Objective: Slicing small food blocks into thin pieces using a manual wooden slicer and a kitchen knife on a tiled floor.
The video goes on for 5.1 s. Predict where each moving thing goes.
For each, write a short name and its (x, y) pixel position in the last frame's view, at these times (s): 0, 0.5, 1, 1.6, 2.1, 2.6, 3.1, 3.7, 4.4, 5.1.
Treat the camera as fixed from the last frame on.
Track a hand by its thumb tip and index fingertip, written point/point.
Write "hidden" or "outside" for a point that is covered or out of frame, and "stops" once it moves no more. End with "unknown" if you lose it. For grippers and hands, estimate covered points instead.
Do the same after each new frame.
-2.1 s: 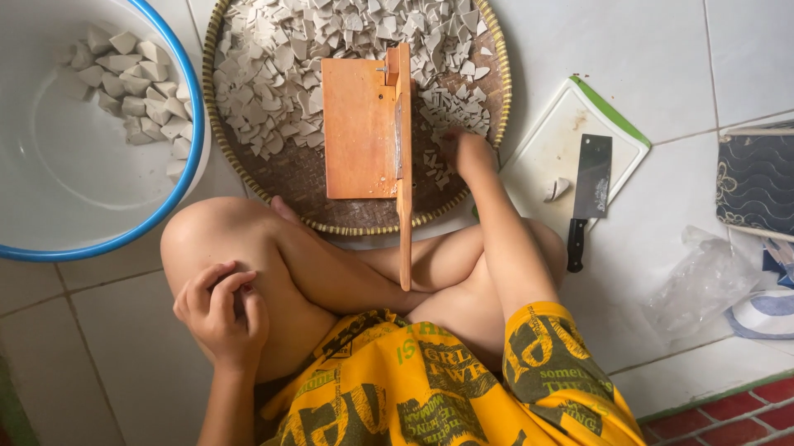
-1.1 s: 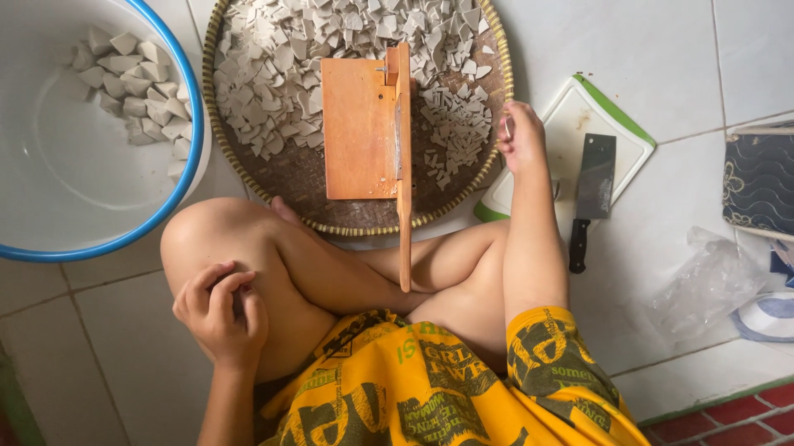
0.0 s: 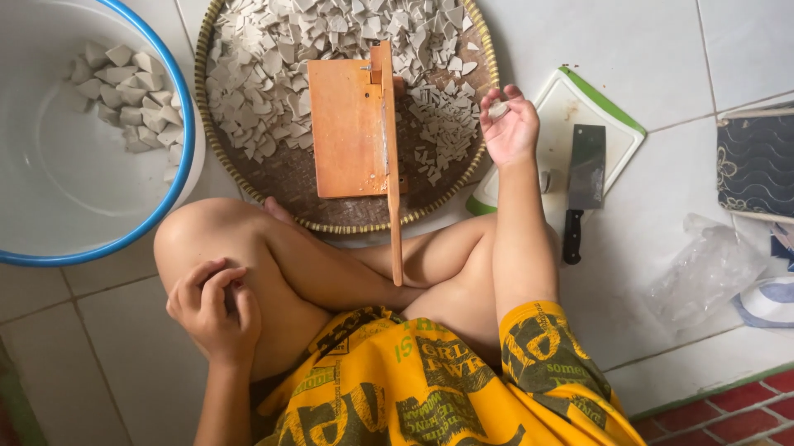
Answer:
right hand: (504, 102)/(506, 95) (439, 118)/(431, 123) (474, 105)/(473, 104) (423, 128)/(417, 117) (415, 128)/(411, 129) (477, 109)/(486, 99) outside (432, 141)/(431, 114) (426, 177)/(419, 175) (447, 138)/(446, 123)

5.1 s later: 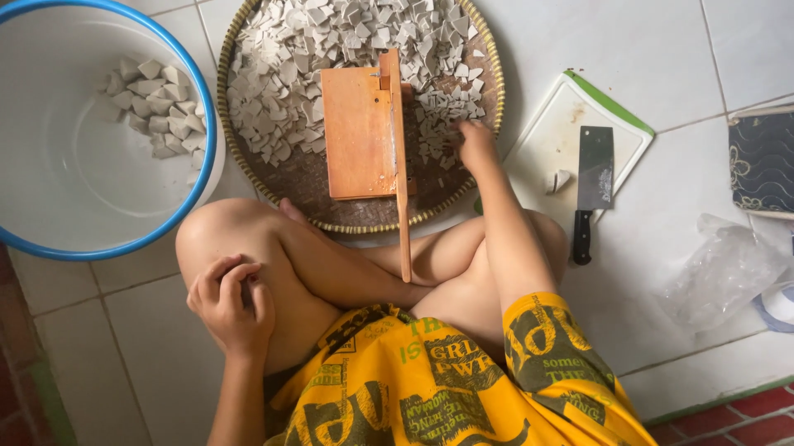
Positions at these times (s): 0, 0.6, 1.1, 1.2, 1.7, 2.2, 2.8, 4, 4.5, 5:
left hand: (248, 273)/(257, 267) (250, 272)/(258, 267) (251, 268)/(262, 263) (252, 267)/(262, 262) (253, 259)/(264, 256) stops
right hand: (455, 141)/(454, 127) (445, 140)/(451, 135) (481, 97)/(479, 94) (479, 84)/(467, 77) (477, 91)/(474, 73) (489, 113)/(475, 94) outside/(431, 0) (474, 69)/(476, 59) (480, 98)/(477, 105) (501, 94)/(503, 84)

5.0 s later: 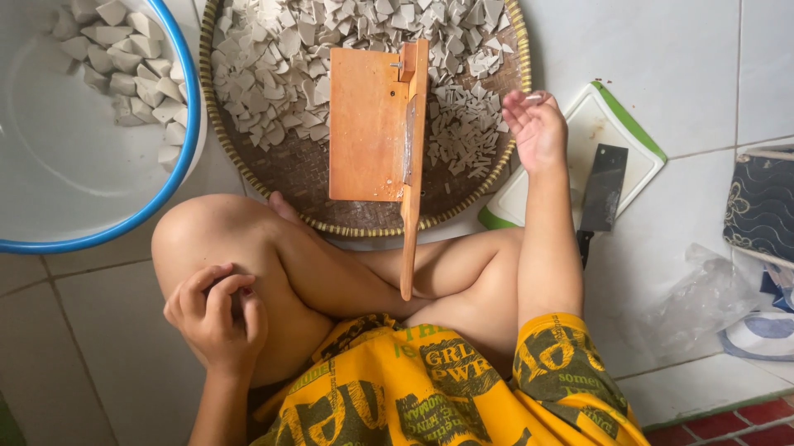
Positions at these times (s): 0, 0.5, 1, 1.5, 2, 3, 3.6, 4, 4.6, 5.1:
right hand: (525, 108)/(530, 98) (486, 124)/(488, 128) (536, 112)/(537, 103) (515, 125)/(511, 120) (453, 115)/(446, 111) (444, 115)/(441, 124) outside (459, 43)/(463, 45) outside (467, 74)/(471, 51)

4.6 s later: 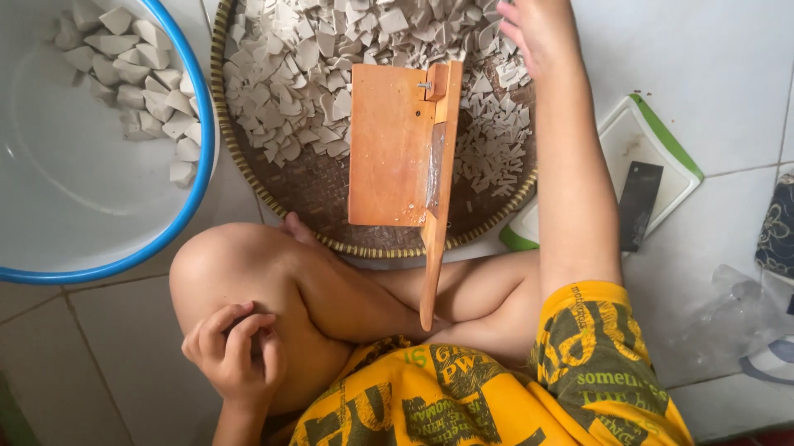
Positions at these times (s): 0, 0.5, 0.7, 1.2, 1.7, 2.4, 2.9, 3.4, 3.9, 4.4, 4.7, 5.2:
left hand: (253, 324)/(269, 318) (254, 325)/(268, 320) (254, 325)/(268, 320) (255, 321)/(268, 317) (253, 338)/(263, 334) (252, 338)/(262, 332) (254, 332)/(266, 326) stops
right hand: outside (494, 84)/(499, 58) (501, 84)/(496, 76) (504, 48)/(502, 20) (545, 148)/(549, 130) (486, 177)/(470, 160) (471, 79)/(497, 75) (466, 86)/(485, 86) (534, 84)/(531, 79) (523, 115)/(529, 110) (539, 114)/(521, 112) (504, 139)/(522, 128)

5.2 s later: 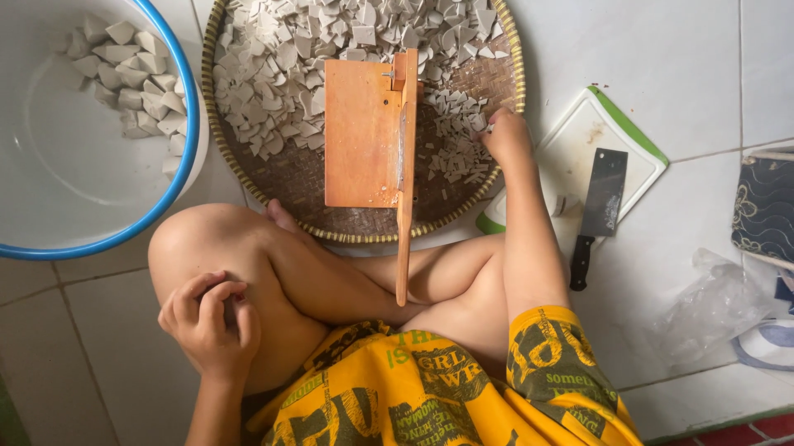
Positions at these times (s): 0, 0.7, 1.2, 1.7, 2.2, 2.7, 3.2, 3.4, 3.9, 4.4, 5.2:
small off-white food chunk: (571, 204) (571, 204) (571, 204) (571, 204) (571, 204) (571, 204) (572, 193) (573, 189) (574, 177) (571, 168) (378, 228)
small off-white food chunk: (558, 206) (558, 206) (558, 206) (558, 206) (558, 206) (558, 206) (564, 200) (566, 197) (572, 191) (565, 176) hidden
left hand: (229, 293)/(239, 288) (229, 291)/(240, 287) (227, 293)/(240, 287) (231, 290)/(241, 284) (234, 296)/(240, 290) (229, 302)/(236, 298) (232, 299)/(238, 296) (231, 306)/(236, 302) (231, 306)/(238, 298) (234, 304)/(244, 301) (391, 240)/(395, 228)
right hand: (476, 132)/(492, 122) (502, 111)/(499, 111) (485, 122)/(486, 116) (527, 84)/(524, 85) (513, 43)/(502, 38) (495, 171)/(503, 157) (550, 191)/(558, 185) (560, 189)/(572, 184) (587, 172)/(591, 172) (565, 170)/(576, 163) (583, 204)/(590, 192)

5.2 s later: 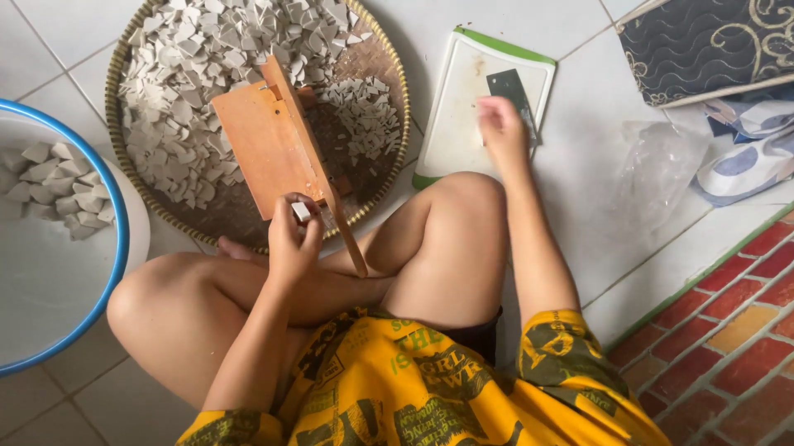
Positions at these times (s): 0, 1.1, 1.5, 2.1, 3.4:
black-handled cleaver knife: (520, 114) (491, 112) (484, 113) (479, 113) (513, 88)
small off-white food chunk: (301, 211) (458, 120) (457, 122) (457, 123) (403, 153)
small off-white food chunk: hidden (473, 129) (472, 129) (474, 130) (492, 127)
left hand: (316, 216)/(313, 203) (473, 131)/(465, 128) (472, 131)/(464, 129) (473, 132)/(466, 130) (421, 154)/(419, 153)
right hand: (476, 118)/(477, 106) (493, 151)/(502, 144) (490, 152)/(498, 146) (490, 152)/(497, 147) (528, 129)/(525, 114)

